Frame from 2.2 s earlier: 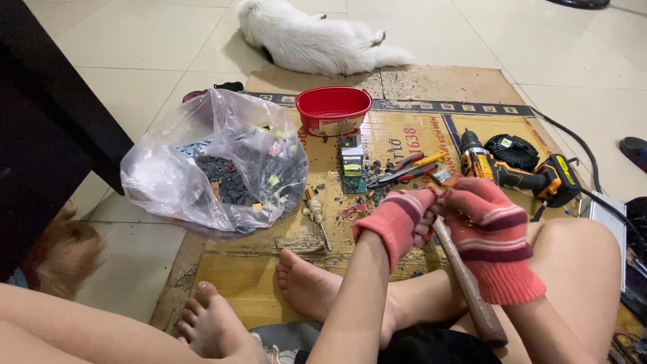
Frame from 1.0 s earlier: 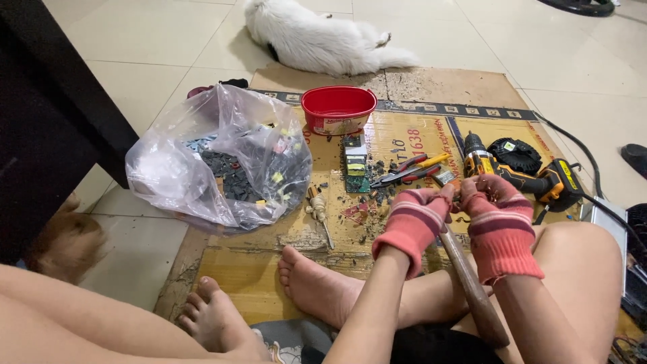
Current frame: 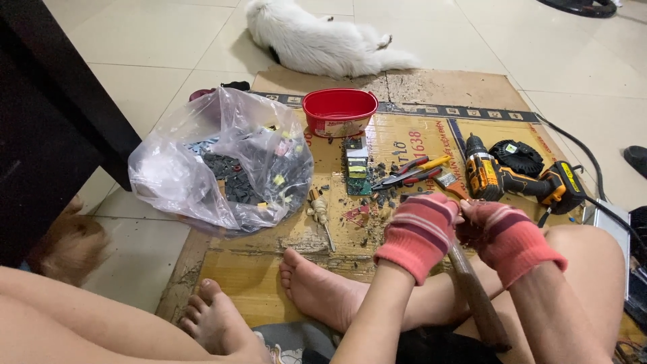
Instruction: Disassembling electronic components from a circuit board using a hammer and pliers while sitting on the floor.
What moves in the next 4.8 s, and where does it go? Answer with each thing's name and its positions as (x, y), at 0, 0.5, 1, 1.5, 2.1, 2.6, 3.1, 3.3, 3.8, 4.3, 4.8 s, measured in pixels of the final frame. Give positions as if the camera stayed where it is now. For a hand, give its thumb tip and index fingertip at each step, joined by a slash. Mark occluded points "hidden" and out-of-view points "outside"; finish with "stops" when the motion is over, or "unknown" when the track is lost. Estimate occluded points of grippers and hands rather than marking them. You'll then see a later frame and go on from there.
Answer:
small copper-wound coil component: (460, 208) (460, 205) (459, 213) (448, 217) (456, 222) (457, 211) (458, 199) (448, 205) (445, 200) (469, 210) (485, 221)
tangle of copper wire: hidden hidden (491, 210) (486, 218) (486, 219) (488, 207) (491, 194) (485, 197) (533, 195) (511, 205) (522, 224)
left hand: (448, 207)/(453, 212) (449, 208)/(449, 219) (456, 205)/(458, 219) (460, 216)/(456, 216) (452, 223)/(449, 215) (456, 217)/(455, 215) (457, 199)/(459, 204) (450, 193)/(447, 206) (444, 190)/(453, 224) (465, 210)/(469, 228) (489, 224)/(477, 231)
right hand: (459, 205)/(458, 208) (464, 193)/(457, 195) (470, 200)/(467, 199) (450, 215)/(454, 211) (460, 206)/(465, 208) (456, 214)/(464, 213) (462, 182)/(469, 185) (455, 184)/(465, 198) (502, 186)/(506, 191) (481, 200)/(485, 205) (502, 203)/(506, 212)

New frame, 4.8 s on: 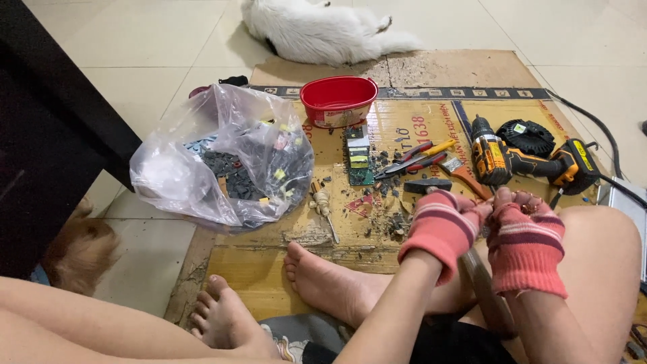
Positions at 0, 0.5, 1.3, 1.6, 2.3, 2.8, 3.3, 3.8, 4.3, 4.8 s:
small copper-wound coil component: (487, 205) (484, 204) (473, 201) (467, 197) (437, 187) (443, 182) (419, 190) (428, 185) (439, 195) (433, 204)
tangle of copper wire: (526, 207) (530, 199) (538, 183) (487, 210) (506, 169) (524, 174) hidden hidden hidden (455, 213)
left hand: (490, 209)/(479, 216) (487, 216)/(479, 221) (466, 197)/(461, 206) (460, 200)/(465, 201) (439, 201)/(444, 199) (439, 178)/(443, 181) (420, 185)/(423, 191) (432, 188)/(431, 189) (441, 190)/(433, 185) (431, 195)/(431, 198)
right hand: (505, 186)/(510, 195) (497, 182)/(503, 193) (516, 165)/(522, 167) (490, 210)/(492, 205) (480, 157)/(487, 156) (507, 155)/(509, 161) (465, 179)/(467, 164) (426, 194)/(431, 204) (441, 194)/(437, 206) (434, 192)/(436, 210)

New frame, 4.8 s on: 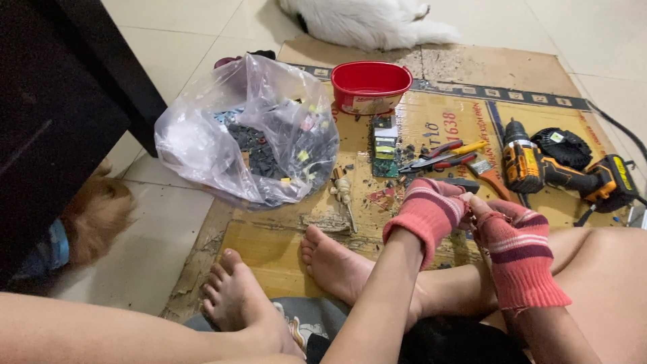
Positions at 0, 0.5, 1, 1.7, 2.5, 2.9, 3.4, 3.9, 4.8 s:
small copper-wound coil component: (468, 205) hidden hidden hidden (485, 206) (485, 198) (489, 202) (478, 196) (467, 198)
tangle of copper wire: (490, 217) (467, 240) (447, 260) hidden hidden hidden hidden hidden hidden
left hand: (468, 195)/(466, 198) (409, 160)/(412, 142) (431, 189)/(434, 174) (451, 209)/(448, 200) (485, 211)/(470, 206) (487, 205)/(470, 204) (489, 211)/(481, 206) (479, 206)/(479, 206) (464, 198)/(463, 191)
right hand: (471, 193)/(470, 212) (475, 192)/(474, 213) (457, 203)/(457, 207) (453, 263)/(448, 223) (494, 202)/(493, 203) (507, 194)/(498, 194) (501, 199)/(496, 192) (490, 196)/(483, 192) (478, 209)/(490, 209)

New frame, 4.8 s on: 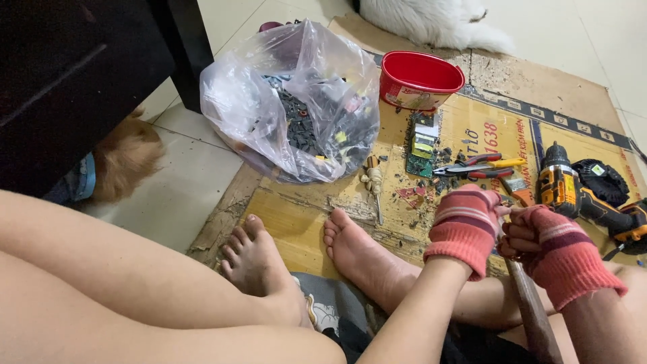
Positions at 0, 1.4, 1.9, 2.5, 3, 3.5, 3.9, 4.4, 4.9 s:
small copper-wound coil component: (508, 210) (492, 217) (509, 232) (501, 229) (499, 240) (496, 250) (495, 246) (506, 251) (501, 239)
left hand: (510, 210)/(507, 203) (507, 217)/(502, 210) (518, 227)/(508, 218) (505, 224)/(500, 222) (510, 235)/(508, 237) (501, 239)/(495, 246) (497, 245)/(486, 253) (502, 258)/(499, 254) (501, 240)/(489, 248)
right hand: (515, 224)/(530, 226) (494, 219)/(494, 227) (509, 245)/(515, 237) (497, 234)/(493, 228) (485, 248)/(482, 231) (494, 267)/(490, 251) (497, 259)/(492, 260) (507, 266)/(497, 265) (503, 248)/(502, 255)

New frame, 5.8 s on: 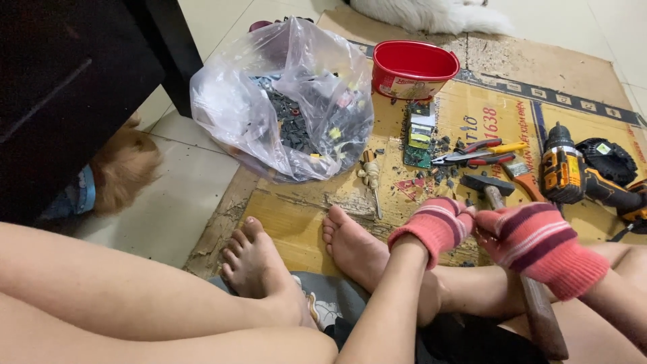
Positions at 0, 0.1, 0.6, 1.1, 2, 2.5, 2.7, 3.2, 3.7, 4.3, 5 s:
small copper-wound coil component: (474, 214) (478, 209) (539, 219) (536, 225) hidden hidden hidden hidden hidden hidden hidden
tangle of copper wire: hidden hidden (555, 258) (545, 253) (526, 245) hidden hidden hidden (517, 240) hidden hidden
left hand: (473, 208)/(464, 223) (478, 202)/(470, 219) (519, 195)/(505, 212) (530, 220)/(522, 230) (499, 202)/(497, 221) (502, 201)/(500, 220) (479, 187)/(472, 189) (491, 228)/(484, 241) (481, 215)/(481, 220) (497, 227)/(496, 231) (493, 203)/(489, 214)
right hand: (472, 233)/(477, 226) (479, 229)/(477, 221) (545, 240)/(561, 243) (554, 225)/(549, 219) (518, 227)/(516, 222) (525, 194)/(520, 191) (506, 216)/(499, 211) (526, 195)/(523, 189) (506, 233)/(501, 229) (535, 204)/(525, 188) (491, 211)/(483, 196)

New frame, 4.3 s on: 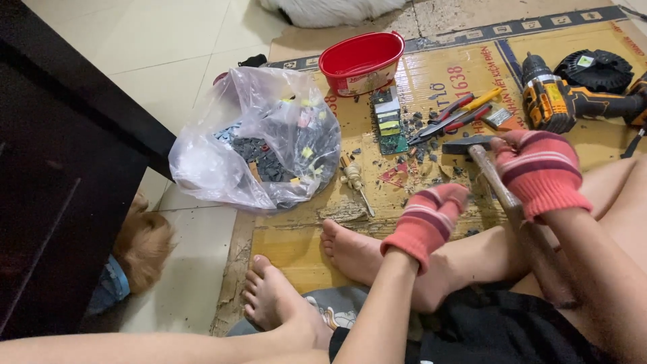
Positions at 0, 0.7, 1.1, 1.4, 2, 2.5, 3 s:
tangle of copper wire: hidden hidden hidden (498, 229) (508, 215) (525, 219) (549, 233)
small green and copper coil component: hidden hidden (446, 179) (478, 159) (493, 163) (497, 160) (521, 166)
left hand: (464, 191)/(470, 193) (447, 172)/(452, 182) (441, 167)/(437, 167) (478, 165)/(484, 165) (481, 163)/(492, 179) (489, 160)/(490, 173) (509, 165)/(516, 169)
right hand: (505, 152)/(493, 138) (450, 179)/(441, 166) (444, 189)/(442, 192) (483, 164)/(492, 190) (503, 169)/(530, 189) (519, 170)/(548, 192) (529, 165)/(563, 183)

